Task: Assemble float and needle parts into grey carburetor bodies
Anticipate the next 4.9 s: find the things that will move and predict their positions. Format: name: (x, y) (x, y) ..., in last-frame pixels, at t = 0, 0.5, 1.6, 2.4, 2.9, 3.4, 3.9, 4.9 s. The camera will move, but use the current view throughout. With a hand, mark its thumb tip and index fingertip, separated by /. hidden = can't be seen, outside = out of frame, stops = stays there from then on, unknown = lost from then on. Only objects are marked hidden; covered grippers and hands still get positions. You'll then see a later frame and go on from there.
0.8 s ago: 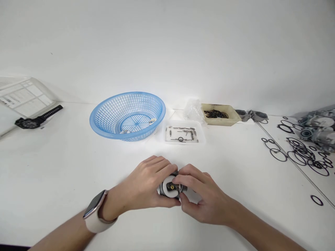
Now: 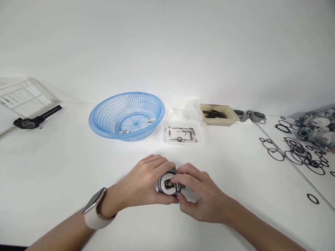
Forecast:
grey carburetor body with white float: (170, 184) (170, 187) (170, 184) (170, 183) (172, 182) (295, 170) (173, 170) (173, 175)
left hand: (175, 193)/(175, 174) (175, 194)/(175, 176) (175, 193)/(174, 177) (176, 193)/(174, 175) (172, 175)/(167, 153) (176, 174)/(169, 166) (179, 196)/(173, 161) (173, 187)/(180, 165)
right hand: (183, 190)/(171, 183) (183, 189)/(172, 182) (183, 188)/(171, 182) (183, 188)/(172, 179) (165, 198)/(161, 169) (276, 171)/(286, 164) (167, 182)/(167, 165) (185, 178)/(180, 174)

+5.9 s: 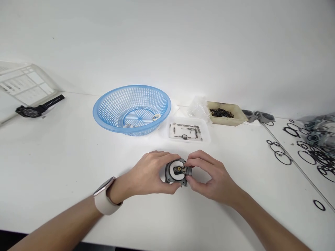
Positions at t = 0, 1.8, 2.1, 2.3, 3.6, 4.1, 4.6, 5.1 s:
left hand: (178, 183)/(183, 164) (174, 180)/(181, 161) (175, 179)/(181, 161) (176, 184)/(183, 163) (176, 185)/(183, 166) (177, 187)/(183, 168) (178, 189)/(183, 170) (178, 189)/(183, 171)

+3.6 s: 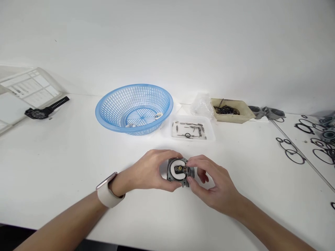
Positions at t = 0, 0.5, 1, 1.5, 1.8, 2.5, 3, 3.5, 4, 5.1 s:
grey carburetor body with white float: (180, 170) (180, 175) stops
left hand: (179, 185)/(186, 165) (180, 188)/(186, 167) (181, 190)/(186, 170) (181, 190)/(186, 171) (181, 191)/(186, 172) (183, 191)/(187, 170) (183, 191)/(187, 171) (181, 190)/(187, 172) (183, 191)/(188, 171) (181, 189)/(188, 169)
right hand: (193, 178)/(187, 169) (194, 179)/(187, 168) (196, 180)/(187, 167) stops

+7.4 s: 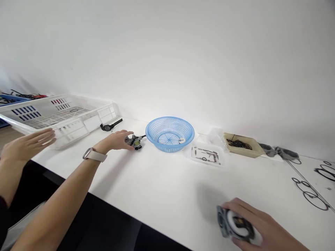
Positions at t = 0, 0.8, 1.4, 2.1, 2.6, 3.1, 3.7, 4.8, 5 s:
grey carburetor body with white float: (237, 224) (194, 187) (195, 184) (195, 184) (196, 182) (196, 181) stops
assembled carburetor with black hose: (135, 142) (135, 146) (206, 151) (298, 174) hidden hidden hidden hidden hidden
left hand: (134, 145)/(133, 134) (133, 154)/(133, 144) (198, 135)/(208, 148) (198, 182)/(200, 161) (201, 201)/(200, 180) (202, 199)/(198, 180) (207, 200)/(200, 181) (203, 199)/(198, 180) (203, 198)/(198, 180)
right hand: (227, 228)/(216, 206) (190, 193)/(186, 177) (214, 172)/(217, 153) (285, 174)/(300, 164) unknown

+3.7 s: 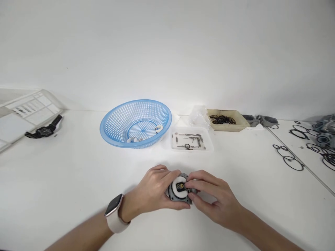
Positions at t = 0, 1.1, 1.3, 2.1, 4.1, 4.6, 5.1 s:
right hand: (193, 193)/(184, 190) (192, 192)/(183, 188) (193, 192)/(185, 183) (193, 192)/(184, 185) unknown

